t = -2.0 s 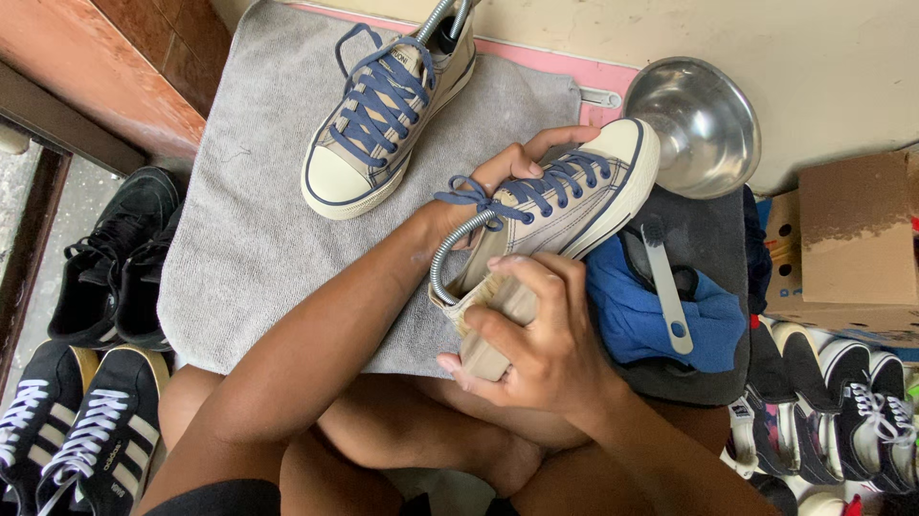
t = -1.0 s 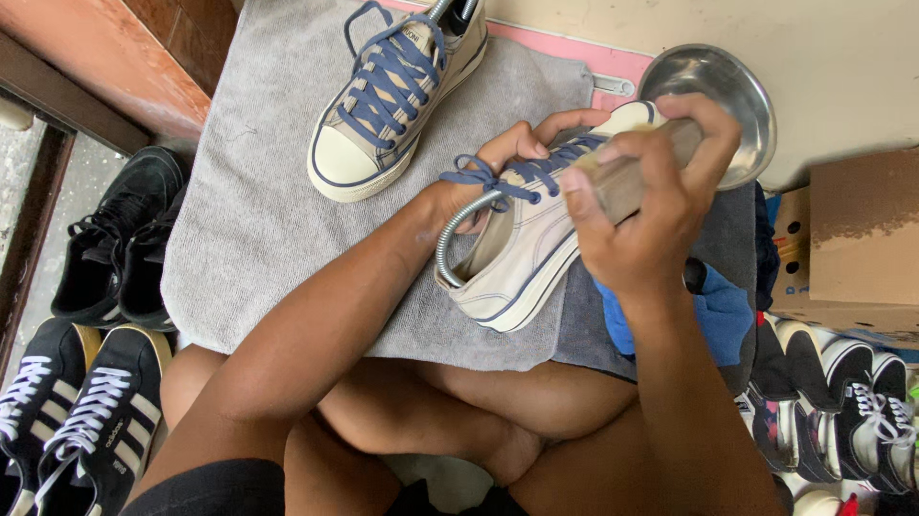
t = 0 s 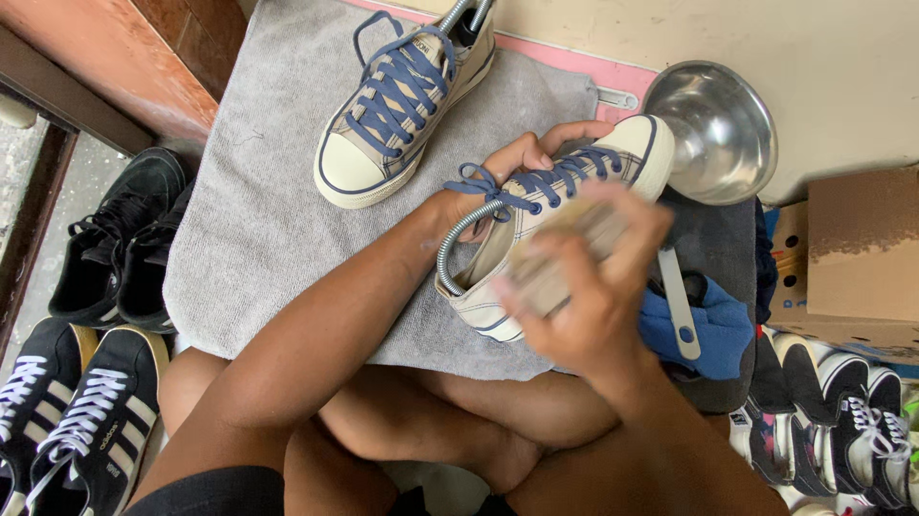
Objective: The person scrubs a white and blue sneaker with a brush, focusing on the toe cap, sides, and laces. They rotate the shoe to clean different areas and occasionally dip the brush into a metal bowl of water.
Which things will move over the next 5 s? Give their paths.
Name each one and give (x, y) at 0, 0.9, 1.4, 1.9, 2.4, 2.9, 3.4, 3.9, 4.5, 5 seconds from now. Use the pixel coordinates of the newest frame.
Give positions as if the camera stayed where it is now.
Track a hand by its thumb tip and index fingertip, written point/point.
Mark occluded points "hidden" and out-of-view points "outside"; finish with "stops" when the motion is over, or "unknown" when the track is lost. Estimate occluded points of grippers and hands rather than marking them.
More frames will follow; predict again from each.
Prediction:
wooden scrub brush: (566, 254) (552, 262) (485, 314) (462, 350) (723, 207) (514, 304) (521, 305) (504, 336) (629, 216) (679, 174)
left hand: (549, 164)/(609, 130) (554, 166)/(612, 131) (556, 159)/(616, 128) (557, 164)/(615, 130) (553, 163)/(603, 132) (548, 155)/(605, 151) (552, 159)/(605, 149) (556, 163)/(596, 141) (553, 161)/(599, 137) (561, 161)/(609, 138)
right hand: (497, 279)/(532, 245) (487, 279)/(519, 256) (435, 342)/(461, 310) (408, 371)/(436, 341) (706, 210)/(714, 190) (449, 327)/(484, 298) (461, 341)/(498, 297) (445, 354)/(473, 328) (564, 224)/(602, 203) (611, 183)/(658, 155)

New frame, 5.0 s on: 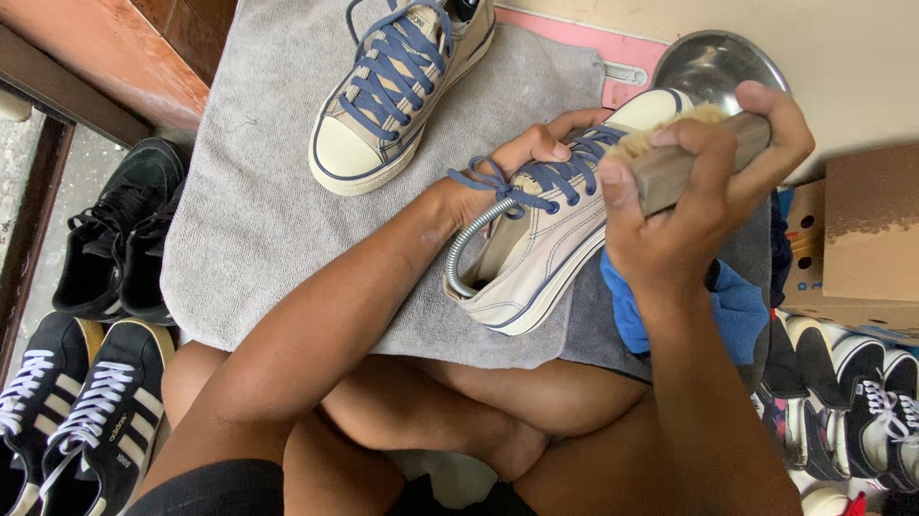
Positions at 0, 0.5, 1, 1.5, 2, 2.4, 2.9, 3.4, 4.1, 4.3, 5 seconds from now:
beige sneaker with blue laces: (560, 205) (555, 207) (549, 213) (528, 216) (552, 213) (533, 211) (547, 209) (540, 211) (548, 216) (554, 206) (525, 161)
wooden scrub brush: (686, 158) (667, 171) (648, 171) (586, 204) (658, 154) (611, 196) (645, 177) (603, 232) (646, 206) (511, 320) (664, 263)
left hand: (562, 148)/(612, 122) (556, 149)/(605, 124) (554, 153)/(601, 128) (553, 153)/(612, 121) (559, 153)/(609, 120) (547, 153)/(604, 123) (552, 150)/(604, 118) (552, 158)/(601, 121) (556, 156)/(602, 118) (548, 159)/(598, 119) (508, 75)/(516, 55)
right hand: (614, 169)/(664, 138) (590, 163)/(639, 150) (586, 173)/(622, 153) (522, 230)/(551, 190) (585, 159)/(625, 148) (545, 213)/(577, 185) (573, 174)/(610, 159) (536, 256)/(560, 226) (575, 201)/(610, 191) (451, 360)/(478, 324) (687, 330)/(668, 260)

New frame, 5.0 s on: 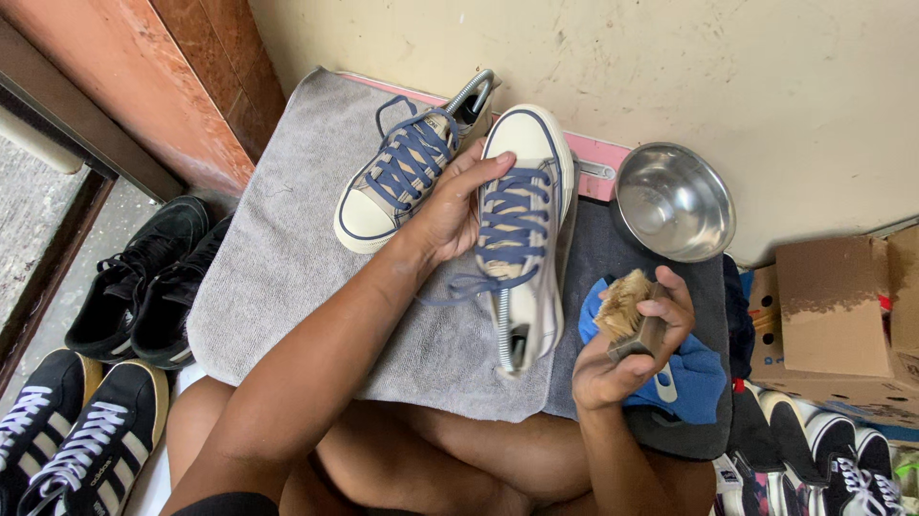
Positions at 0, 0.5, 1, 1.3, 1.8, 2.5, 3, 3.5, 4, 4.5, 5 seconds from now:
beige sneaker with blue laces: (520, 229) (550, 218) (565, 211) (534, 279) (519, 295) (527, 284) (527, 282) (527, 275) (453, 204) (324, 133) (311, 156)
wooden scrub brush: (633, 318) (659, 311) (654, 306) (637, 306) (603, 312) (605, 297) (604, 284) (586, 302) (581, 306) (548, 304) (505, 284)
left hand: (508, 162)/(515, 147) (504, 140)/(513, 121) (466, 126)/(510, 128) (507, 202)/(530, 219) (547, 272)/(562, 219) (546, 233)/(585, 215) (545, 223)/(587, 207) (544, 221)/(586, 206) (417, 141)/(487, 92) (316, 51)/(368, 62) (460, 162)/(417, 87)
right hand: (652, 375)/(638, 317) (695, 344)/(681, 314) (697, 342)/(678, 302) (675, 347)/(651, 304) (553, 335)/(608, 304) (551, 304)/(585, 290) (560, 277)/(585, 275) (548, 313)/(571, 294) (553, 329)/(568, 299) (519, 329)/(535, 290) (477, 290)/(507, 250)

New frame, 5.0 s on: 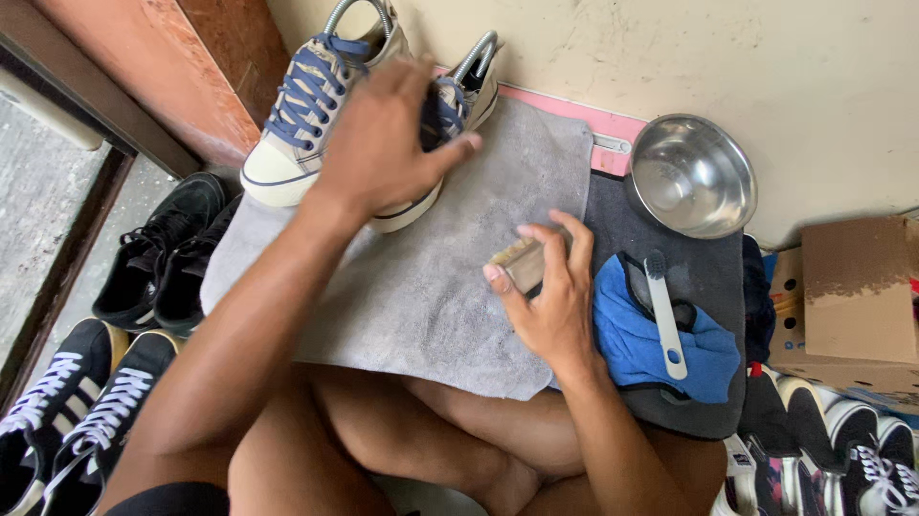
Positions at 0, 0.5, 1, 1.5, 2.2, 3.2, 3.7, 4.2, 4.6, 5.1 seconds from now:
beige sneaker with blue laces: (451, 118) (418, 177) (442, 221) (476, 233) (458, 216) (465, 230) (482, 247) (495, 246) (484, 244) (483, 241)
wooden scrub brush: (520, 265) (505, 182) (550, 199) (566, 198) (562, 198) (534, 235) (577, 220) (586, 329) (553, 239) (524, 268)
left hand: (478, 140)/(436, 62) (444, 149)/(409, 100) (436, 212)/(408, 135) (476, 218)/(457, 128) (432, 157)/(469, 137) (503, 157)/(548, 176) (531, 177)/(552, 195) (523, 192)/(515, 221) (536, 194)/(517, 211) (545, 191)/(507, 208)
right hand: (491, 270)/(523, 230) (520, 175)/(526, 160) (583, 192)/(570, 178) (604, 183)/(585, 186) (626, 188)/(582, 185) (478, 262)/(522, 209) (528, 217)/(572, 201) (553, 339)/(545, 354) (520, 250)/(541, 223) (480, 292)/(494, 252)

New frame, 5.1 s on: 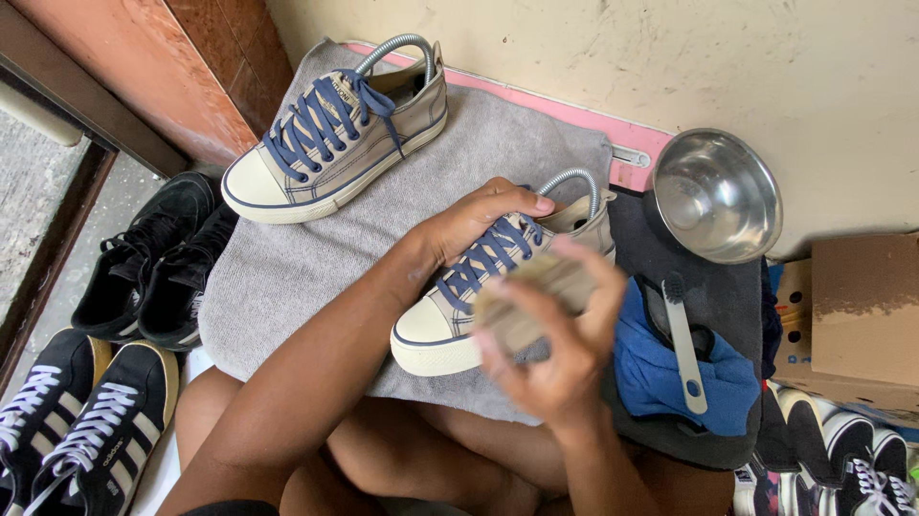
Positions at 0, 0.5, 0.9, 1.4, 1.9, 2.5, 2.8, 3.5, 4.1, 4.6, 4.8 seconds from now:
beige sneaker with blue laces: (491, 275) (496, 284) (497, 279) (498, 282) (503, 285) (512, 259) stops
wooden scrub brush: (534, 301) (576, 296) (510, 326) (538, 323) (609, 287) (551, 296) (577, 269) (525, 321) (581, 277) (571, 266) (626, 216)
left hand: (552, 206)/(511, 224) (559, 208)/(509, 232) (568, 214)/(508, 230) (565, 215)/(514, 237) (567, 217)/(561, 240) (559, 181)/(542, 212) (563, 185)/(528, 217) (566, 189)/(542, 219) (562, 184)/(560, 204) (567, 185)/(542, 220) (552, 179)/(567, 186)
right hand: (486, 327)/(501, 284) (515, 304)/(544, 263) (453, 359)/(473, 308) (488, 353)/(511, 302) (565, 271)/(595, 248) (491, 325)/(550, 281) (523, 290)/(591, 240) (478, 363)/(514, 297) (520, 293)/(593, 255) (526, 291)/(588, 212) (583, 212)/(640, 174)

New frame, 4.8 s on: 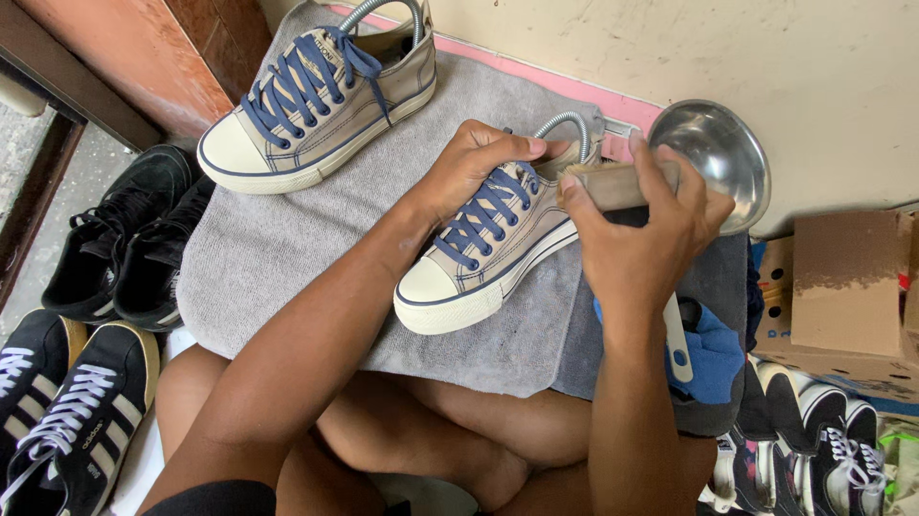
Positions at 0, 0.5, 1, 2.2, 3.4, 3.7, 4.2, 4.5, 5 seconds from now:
beige sneaker with blue laces: (495, 232) (489, 235) (493, 237) (495, 250) (494, 239) (493, 242) (511, 234) (518, 233) (517, 239)
wooden scrub brush: (617, 185) (560, 215) (560, 252) (561, 257) (624, 193) (609, 190) (569, 254) (521, 287) (577, 222)
left hand: (543, 146)/(557, 155) (553, 151)/(504, 182) (549, 153)/(521, 192) (562, 171)/(559, 196) (553, 155)/(512, 189) (555, 162)/(535, 200) (567, 158)/(520, 197) (554, 143)/(561, 97) (555, 175)/(571, 131)
right hand: (574, 181)/(632, 140) (543, 242)/(568, 164) (523, 294)/(567, 224) (507, 288)/(551, 230) (577, 192)/(645, 183) (566, 188)/(631, 177) (526, 290)/(599, 262) (475, 321)/(513, 294) (513, 227)/(552, 209)

